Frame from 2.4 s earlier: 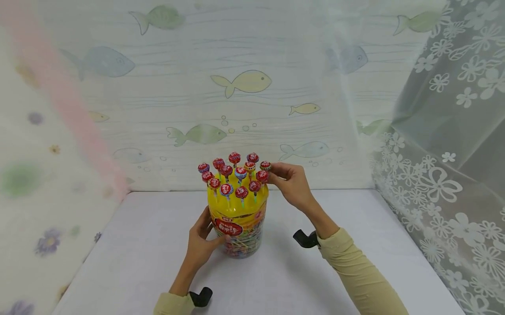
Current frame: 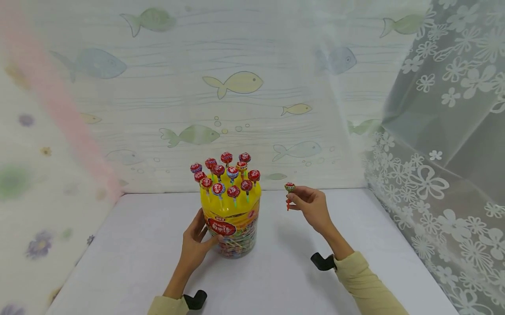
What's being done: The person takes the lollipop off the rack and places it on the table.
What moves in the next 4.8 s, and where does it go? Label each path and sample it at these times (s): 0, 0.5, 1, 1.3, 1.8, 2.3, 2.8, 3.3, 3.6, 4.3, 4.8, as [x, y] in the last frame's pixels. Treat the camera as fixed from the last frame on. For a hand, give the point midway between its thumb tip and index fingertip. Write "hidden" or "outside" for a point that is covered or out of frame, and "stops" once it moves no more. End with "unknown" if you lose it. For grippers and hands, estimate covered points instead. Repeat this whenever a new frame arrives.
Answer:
green-wrapped lollipop with orange stick: [290, 188] [292, 203] [290, 216] [290, 221] [291, 227] stops
right hand: [286, 194] [289, 208] [289, 221] [290, 226] [292, 233] [292, 234] [294, 232] [294, 216] [292, 201] [273, 184] [258, 185]

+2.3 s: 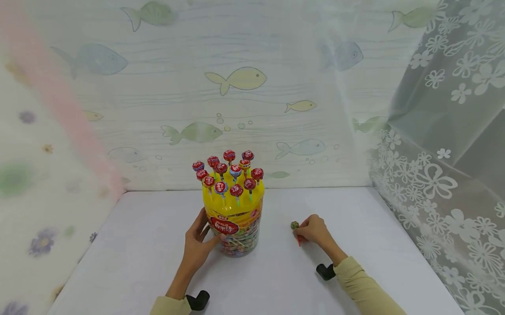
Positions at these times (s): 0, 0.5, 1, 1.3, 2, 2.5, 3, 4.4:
right hand: [295, 233] [297, 231] [298, 215] [295, 200] [277, 182] [261, 184] [259, 183] [258, 178]

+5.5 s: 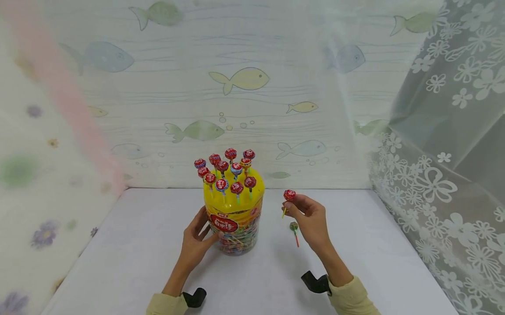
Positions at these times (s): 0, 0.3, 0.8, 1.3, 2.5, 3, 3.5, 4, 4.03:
red lollipop with yellow stick: [290, 196] [290, 205] [292, 213] [296, 219] [303, 227] stops
right hand: [283, 202] [285, 211] [288, 219] [291, 225] [300, 233] stops

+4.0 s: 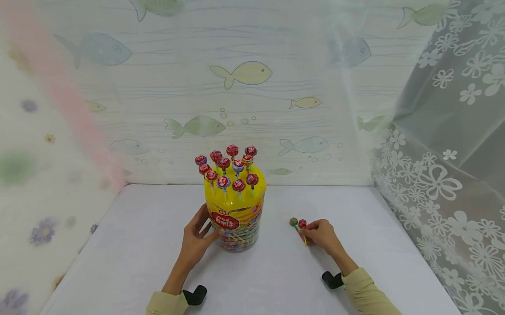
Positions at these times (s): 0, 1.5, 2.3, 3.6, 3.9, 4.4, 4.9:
dark red lollipop with green stick: [252, 179] [252, 179] [252, 179] [253, 178] [254, 177] [257, 176] [267, 174]
right hand: [301, 232] [280, 200] [257, 182] [248, 180] [249, 180] [253, 178] [261, 177]

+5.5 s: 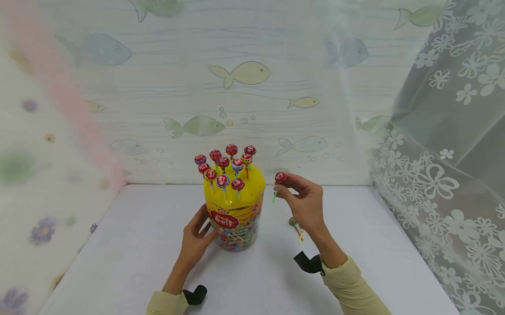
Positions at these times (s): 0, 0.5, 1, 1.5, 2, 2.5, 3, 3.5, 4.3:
dark red lollipop with green stick: [280, 179] [288, 186] [291, 200] [298, 209] [301, 214] [304, 219] [309, 225] [315, 228] [315, 226]
right hand: [275, 181] [283, 190] [288, 203] [293, 211] [296, 216] [299, 223] [306, 228] [313, 229] [313, 230]

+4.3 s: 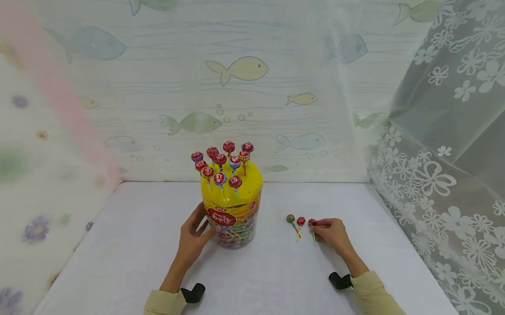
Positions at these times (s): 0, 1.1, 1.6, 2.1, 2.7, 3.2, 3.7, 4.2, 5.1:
right hand: [310, 227] [308, 221] [307, 218] [297, 212] [281, 197] [261, 169] [248, 160] [243, 162] [247, 157]

